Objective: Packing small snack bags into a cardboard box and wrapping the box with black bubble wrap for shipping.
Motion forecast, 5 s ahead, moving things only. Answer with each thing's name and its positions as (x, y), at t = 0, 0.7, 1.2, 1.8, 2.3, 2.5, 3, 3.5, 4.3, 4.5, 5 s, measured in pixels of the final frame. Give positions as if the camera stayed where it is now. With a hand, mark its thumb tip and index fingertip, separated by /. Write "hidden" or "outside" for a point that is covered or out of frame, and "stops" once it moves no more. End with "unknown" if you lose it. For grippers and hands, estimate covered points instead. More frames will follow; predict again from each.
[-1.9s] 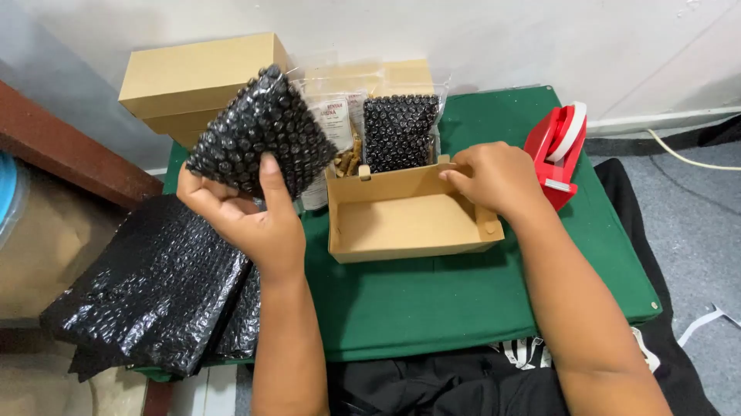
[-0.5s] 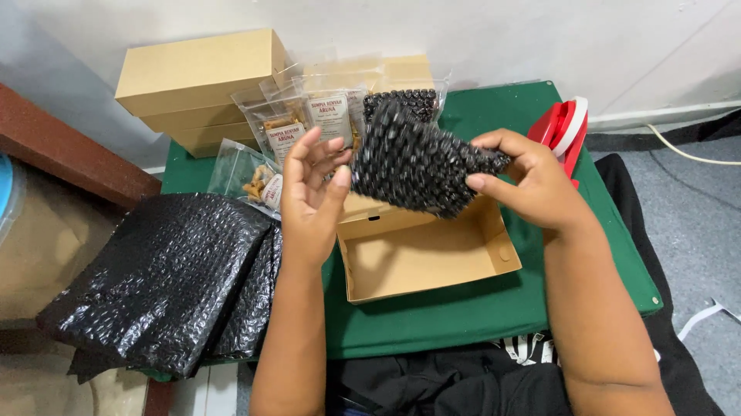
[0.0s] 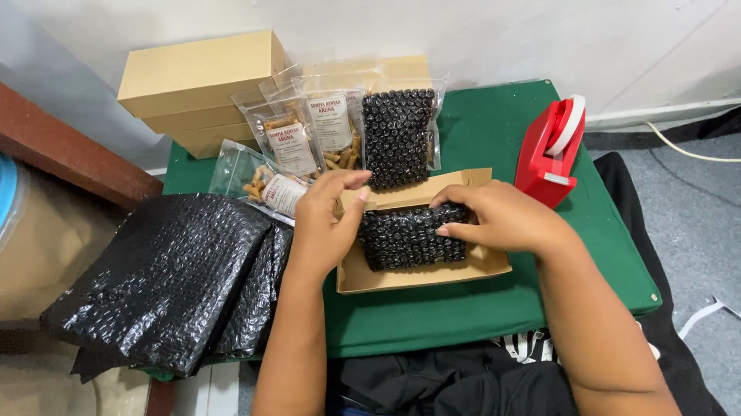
black bubble-wrapped packet: (412, 236) (402, 238) (402, 243) (403, 246) (375, 273) stops
black bubble-wrapped packet: (397, 139) (397, 139) (397, 139) (397, 139) (391, 139) (393, 142) (460, 120) (486, 102) (459, 162) stops
open cardboard box: (424, 237) (419, 230) (419, 230) (419, 230) (419, 230) (419, 230) (426, 232) (410, 245) (396, 261) stops
large clear snack bag: (433, 139) (433, 139) (433, 139) (433, 139) (433, 139) (433, 139) (433, 139) (433, 139) (433, 139) (413, 122) (416, 38)
large clear snack bag: (286, 141) (286, 141) (286, 141) (286, 141) (286, 141) (286, 141) (286, 141) (286, 141) (286, 141) (257, 118) (253, 116)
left hand: (365, 192)/(370, 174) (375, 215)/(377, 213) (368, 219)/(363, 218) (372, 223)/(362, 226) (378, 157)/(349, 128) (379, 151)/(355, 122) (384, 216)/(386, 202) (363, 216)/(365, 225) (352, 134)/(331, 113) (332, 111)/(304, 76) (329, 105)/(300, 62)
right hand: (444, 233)/(437, 213) (432, 220)/(431, 203) (430, 220)/(432, 209) (428, 222)/(432, 216) (416, 143)/(411, 101) (400, 149)/(409, 83) (469, 122)/(490, 98) (496, 123)/(506, 90) (430, 130)/(454, 108) (435, 124)/(436, 119) (449, 40)/(445, 42)

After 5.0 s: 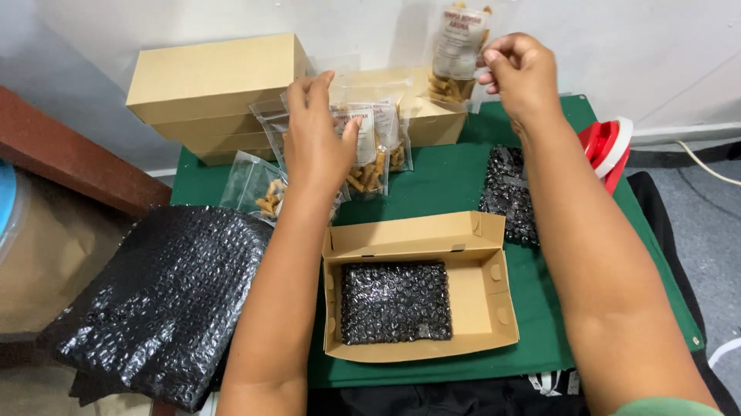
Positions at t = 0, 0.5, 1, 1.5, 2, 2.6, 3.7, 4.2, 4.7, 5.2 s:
large clear snack bag: (460, 52) (420, 35) outside stops
large clear snack bag: (388, 129) (388, 129) (390, 132) (407, 26) (354, 22) (351, 9) stops
large clear snack bag: (361, 143) (361, 143) (361, 143) (361, 143) (361, 143) (388, 141) (408, 124) (435, 134) (458, 99) (426, 43)
large clear snack bag: (278, 139) (272, 135) (258, 135) (265, 135) (259, 132) (312, 144) (332, 137) (315, 119) outside (319, 30)
left hand: (357, 121)/(329, 74) (350, 118)/(328, 76) (338, 129)/(316, 86) (343, 124)/(327, 93) (326, 114)/(327, 107) (321, 107)/(330, 79) (309, 122)/(285, 87) (274, 102)/(266, 98) outside/(213, 7) (265, 13)/(264, 16)
right hand: (490, 53)/(487, 55) (447, 57)/(466, 31) (407, 111)/(408, 95) (464, 7)/(471, 8) (401, 8)/(395, 5) (422, 113)/(414, 104) (416, 86)/(416, 64) (473, 118)/(514, 89) (502, 83)/(509, 103) (476, 32)/(468, 34)

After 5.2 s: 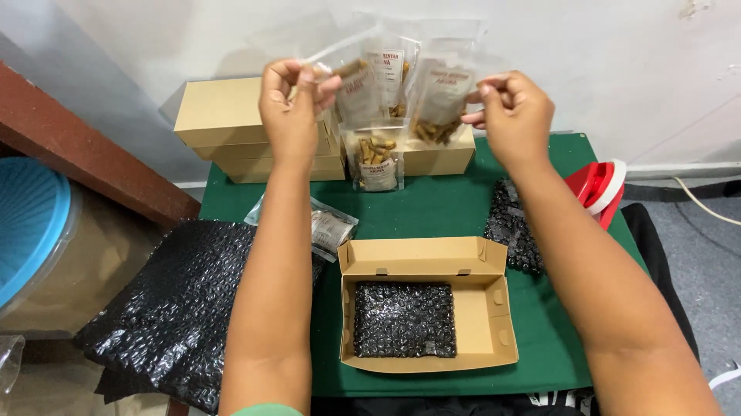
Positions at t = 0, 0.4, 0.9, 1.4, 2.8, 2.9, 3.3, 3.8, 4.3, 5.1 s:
large clear snack bag: (442, 96) (430, 93) (434, 94) (426, 95) (421, 90) stops
small clear snack bag: (317, 225) (317, 225) (317, 225) (317, 225) (375, 177) (393, 173) (446, 157) (417, 161) (433, 161) (425, 169)
left hand: (308, 69)/(307, 71) (319, 98)/(287, 54) (348, 109)/(329, 72) (355, 164)/(343, 148) (357, 157)/(358, 146) (380, 157)/(380, 131) (376, 182)/(348, 163) (376, 172)/(349, 165) (367, 166)/(356, 157) (354, 186)/(324, 168)
right hand: (486, 87)/(478, 88) (459, 100)/(474, 71) (445, 133)/(474, 107) (438, 136)/(448, 127) (391, 189)/(390, 161) (409, 178)/(408, 165) (465, 159)/(457, 155) (439, 169)/(440, 176) (460, 171)/(457, 179) (450, 173)/(449, 169)

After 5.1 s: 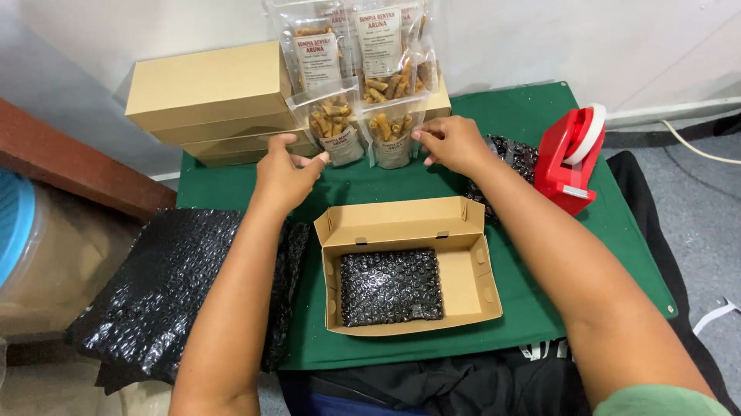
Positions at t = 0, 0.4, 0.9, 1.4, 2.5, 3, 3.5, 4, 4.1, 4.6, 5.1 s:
small clear snack bag: (393, 133) (391, 126) (404, 122) (379, 127) (380, 132) (386, 124) (405, 116) (383, 123) (382, 124) (387, 135) (385, 131)
left hand: (321, 158)/(290, 143) (322, 152)/(300, 145) (335, 154)/(327, 152) (339, 153)/(327, 152) (326, 164)/(312, 152) (330, 160)/(318, 151) (334, 159)/(327, 151) (332, 156)/(323, 150) (332, 157)/(316, 152) (332, 150)/(310, 145) (335, 154)/(318, 149)
right hand: (421, 134)/(420, 131) (419, 129)/(415, 147) (430, 126)/(424, 145) (398, 151)/(406, 136) (398, 149)/(404, 154) (409, 136)/(409, 156) (430, 131)/(429, 153) (409, 138)/(408, 155) (408, 141)/(411, 151) (411, 98)/(403, 96) (439, 99)/(425, 98)

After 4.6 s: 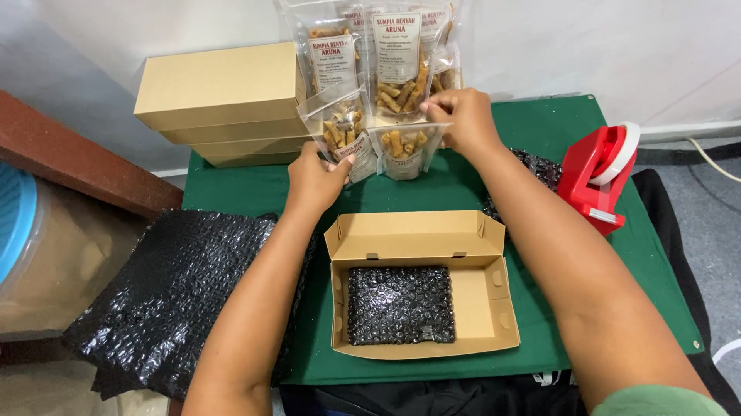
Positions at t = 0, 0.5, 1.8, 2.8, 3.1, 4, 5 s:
black bubble-wrapped packet: (527, 183) (527, 183) (527, 183) (527, 183) (528, 206) (569, 159) (416, 257)
open cardboard box: (423, 289) (423, 289) (423, 289) (418, 231) (419, 229) (429, 256) (433, 252)
small clear snack bag: (405, 146) (404, 143) (405, 130) stops
left hand: (346, 159)/(323, 152) (350, 163)/(332, 157) (347, 164)/(326, 157) (348, 224)/(339, 213) (352, 213)/(336, 186) (391, 218)/(372, 174) (394, 225)/(360, 209)
right hand: (432, 107)/(424, 105) (462, 110)/(447, 108) (439, 154)/(438, 148) (478, 195)/(478, 190) (512, 180)/(507, 162) (605, 140)/(602, 116) (471, 204)/(469, 178)

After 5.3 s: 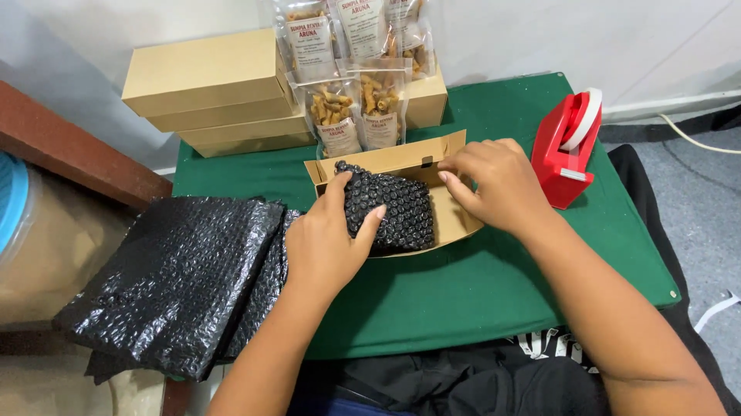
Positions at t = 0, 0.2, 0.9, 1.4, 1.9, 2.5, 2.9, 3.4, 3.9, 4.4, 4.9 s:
black bubble-wrapped packet: (388, 208) (391, 206) (420, 210) (412, 203) (395, 211) (405, 209) (405, 209) (405, 209) (395, 212) (390, 215) (397, 205)
left hand: (378, 207)/(347, 174) (399, 223)/(346, 178) (408, 218)/(361, 193) (397, 234)/(369, 189) (353, 191)/(337, 173) (349, 179)/(347, 177) (348, 183)/(350, 173) (349, 179)/(350, 172) (354, 218)/(344, 203) (359, 227)/(352, 214) (381, 191)/(367, 198)
right hand: (442, 175)/(443, 167) (445, 180)/(447, 179) (462, 183)/(454, 174) (433, 194)/(432, 181) (421, 229)/(391, 196) (435, 161)/(434, 160) (432, 166)/(430, 162) (428, 164)/(428, 161) (404, 219)/(399, 195) (405, 238)/(380, 211) (412, 233)/(379, 184)

